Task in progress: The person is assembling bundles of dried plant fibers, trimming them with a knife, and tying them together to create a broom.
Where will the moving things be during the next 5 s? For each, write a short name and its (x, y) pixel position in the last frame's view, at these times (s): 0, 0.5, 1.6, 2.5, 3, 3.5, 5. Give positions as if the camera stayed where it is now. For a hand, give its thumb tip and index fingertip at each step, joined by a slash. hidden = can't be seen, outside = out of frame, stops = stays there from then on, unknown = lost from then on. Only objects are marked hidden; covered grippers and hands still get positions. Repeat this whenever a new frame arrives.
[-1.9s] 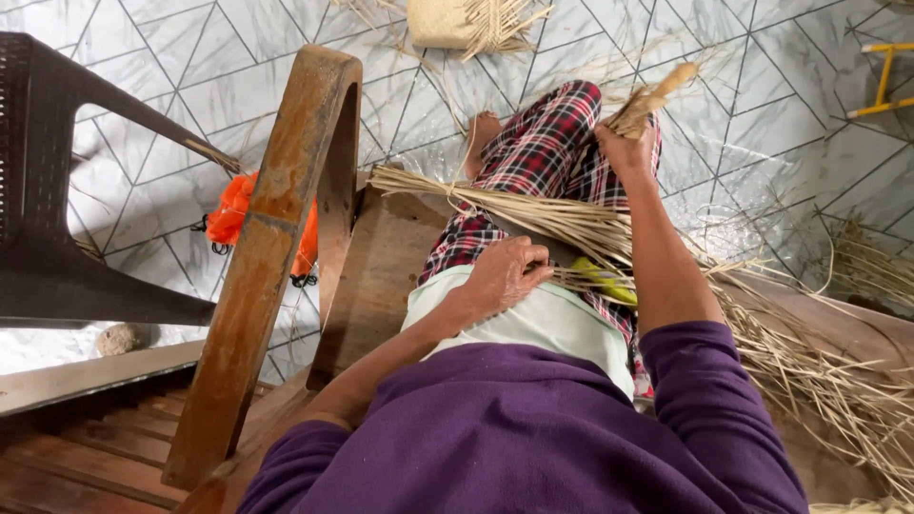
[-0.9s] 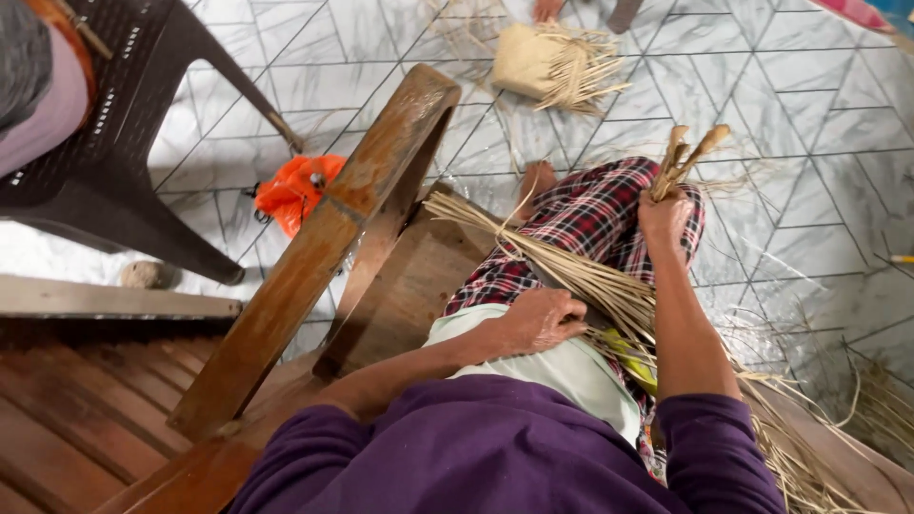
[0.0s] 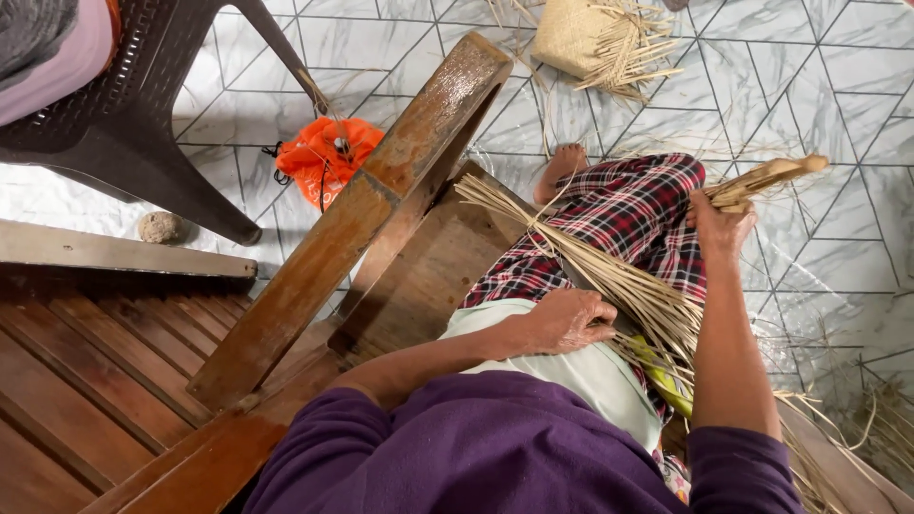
knife with yellow-green handle: (626, 341) (626, 341) (626, 341) (626, 341) (626, 341) (670, 362) (723, 349)
small bunch of pale fiber strips: (643, 353) (650, 351) (638, 346) (691, 279) (677, 271) (677, 271) (741, 328)
left hand: (613, 333)/(608, 327) (619, 333)/(593, 328) (614, 327)/(599, 325) (642, 286)/(630, 300) (629, 290)/(633, 294) (626, 297)/(632, 299) (682, 349)/(683, 348)
right hand: (696, 193)/(719, 192) (664, 202)/(712, 154) (552, 161)/(581, 100) (627, 331)/(632, 322) (642, 322)/(646, 314) (631, 338)/(651, 327) (702, 330)/(714, 327)

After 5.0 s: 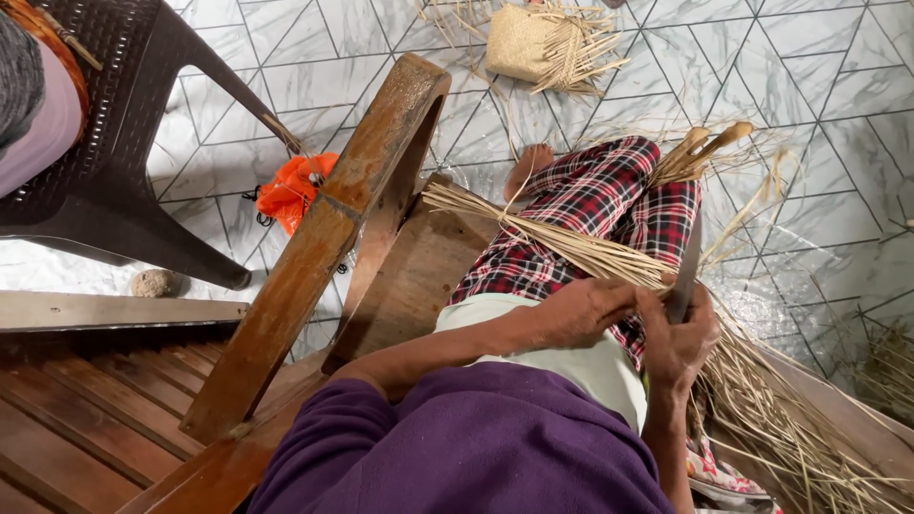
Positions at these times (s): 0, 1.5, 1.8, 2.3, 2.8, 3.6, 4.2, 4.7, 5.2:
knife with yellow-green handle: (677, 304) (858, 370) (734, 356) (721, 328) (687, 360) (708, 356) (831, 374) (751, 330) (722, 307)
small bunch of pale fiber strips: (683, 278) (632, 236) (679, 247) (684, 256) (655, 267) (628, 216) (645, 236) (669, 282) (661, 295)
left hand: (633, 308)/(636, 308) (595, 244)/(581, 254) (639, 260)/(629, 275) (638, 268)/(635, 278) (618, 280)/(606, 291) (588, 238)/(581, 251) (605, 266)/(594, 277) (632, 311)/(606, 323) (632, 320)/(608, 327)
right hand: (649, 287)/(661, 283) (860, 346)/(878, 359) (761, 354)/(766, 360) (729, 320)/(713, 333) (638, 366)/(669, 329) (714, 361)/(724, 364) (777, 349)/(756, 366) (695, 318)/(669, 333) (670, 304)/(645, 315)

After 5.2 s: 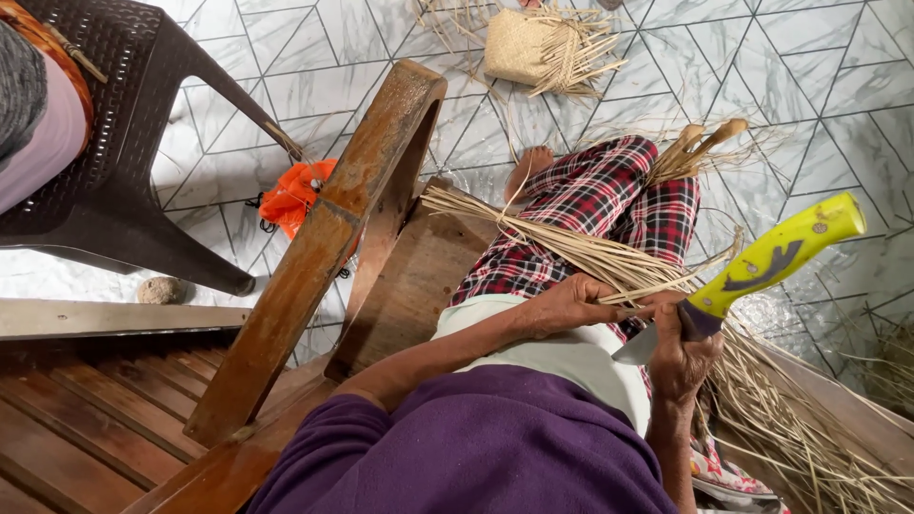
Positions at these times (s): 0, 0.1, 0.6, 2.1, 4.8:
knife with yellow-green handle: (717, 298) (713, 296) (722, 299) hidden (889, 389)
small bunch of pale fiber strips: (657, 288) (654, 293) (666, 299) (651, 191) (664, 190)
left hand: (628, 314)/(605, 322) (630, 313)/(609, 323) (622, 321)/(655, 308) (607, 211)/(595, 236) (618, 212)/(590, 213)
right hand: (666, 297)/(642, 309) (665, 300)/(641, 309) (669, 300)/(648, 312) outside/(862, 350) outside/(875, 328)

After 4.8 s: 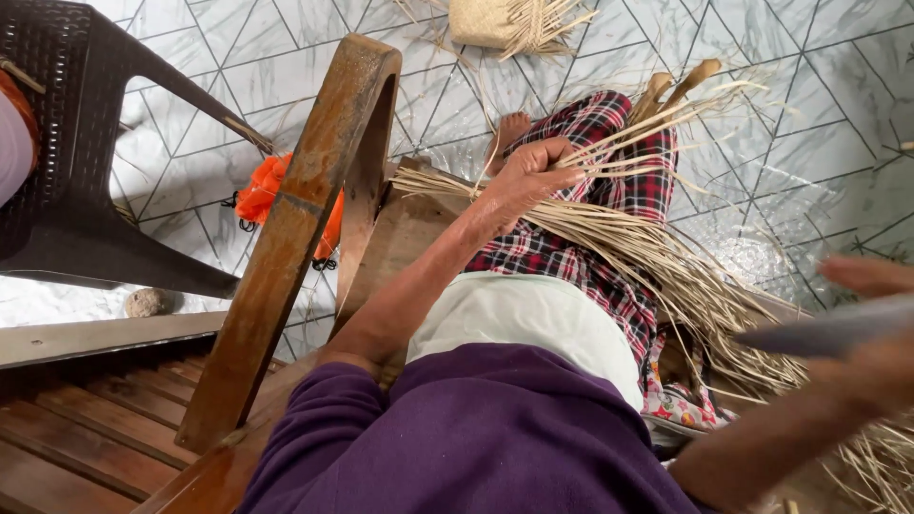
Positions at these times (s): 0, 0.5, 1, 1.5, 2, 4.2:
knife with yellow-green handle: (864, 326) (747, 173) (687, 186) (665, 204) (681, 218) hidden
small bunch of pale fiber strips: (626, 143) (642, 177) (645, 205) (635, 224) (651, 227) (553, 174)
left hand: (581, 171)/(553, 176) (607, 201)/(577, 205) (619, 238)/(632, 212) (621, 246)/(632, 233) (628, 265)/(636, 253) (530, 191)/(527, 211)
right hand: outside/(850, 264) (710, 187)/(669, 196) (652, 201)/(635, 226) (633, 216)/(633, 241) (651, 229)/(650, 247) (862, 255)/(828, 262)

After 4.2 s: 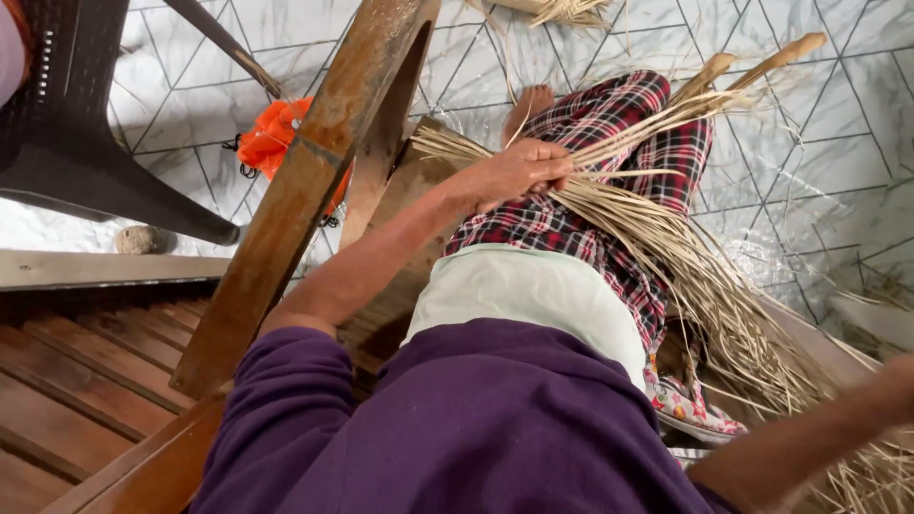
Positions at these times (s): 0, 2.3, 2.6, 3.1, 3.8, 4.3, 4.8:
knife with yellow-green handle: hidden (844, 337) (851, 197) (712, 139) (748, 150) (742, 166) (734, 186)
small bunch of pale fiber strips: (617, 147) (563, 178) stops
single pale fiber strip: hidden (601, 248) (641, 261) (637, 237) (625, 238) (659, 264) (629, 231)
left hand: (573, 165)/(566, 187) (439, 204)/(446, 188) (572, 156)/(588, 151) (653, 190)/(654, 209) (587, 230)/(577, 247) (515, 261)/(495, 275) (596, 243)/(583, 252)
right hand: outside/(876, 274) (900, 279)/(874, 295) (811, 182)/(811, 184) (691, 138)/(675, 165) (703, 163)/(751, 187) unknown

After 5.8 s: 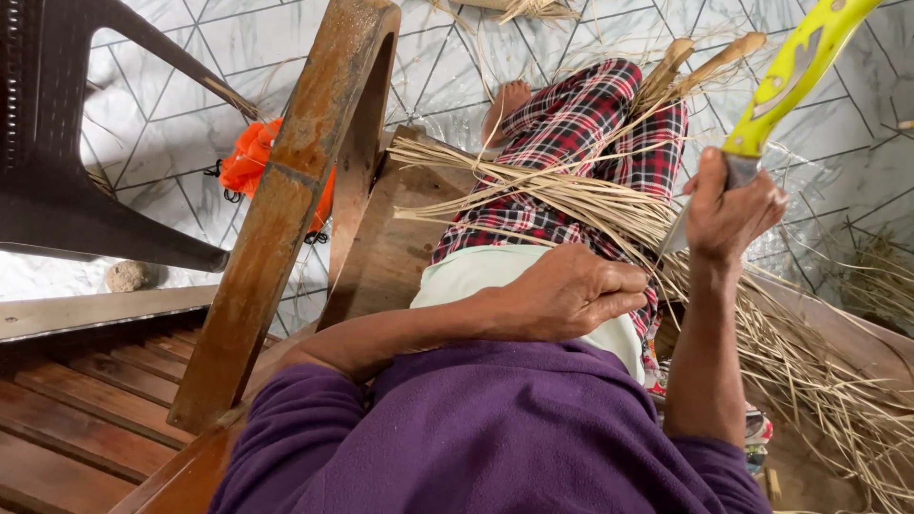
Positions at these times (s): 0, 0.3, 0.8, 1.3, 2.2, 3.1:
knife with yellow-green handle: (747, 140) (810, 139) (858, 147) (700, 158) (754, 133) (886, 256)
single pale fiber strip: (660, 261) (633, 257) (688, 200) (653, 216) (641, 246) (540, 259)
left hand: (645, 302)/(606, 304) (551, 307)/(516, 317) (490, 167)/(502, 111) (649, 233)/(646, 221) (611, 280)/(581, 297) (554, 229)/(548, 261)
right hand: (718, 148)/(703, 170) (789, 151)/(792, 177) (818, 165)/(823, 202) (671, 170)/(668, 205) (725, 153)/(737, 160) outside

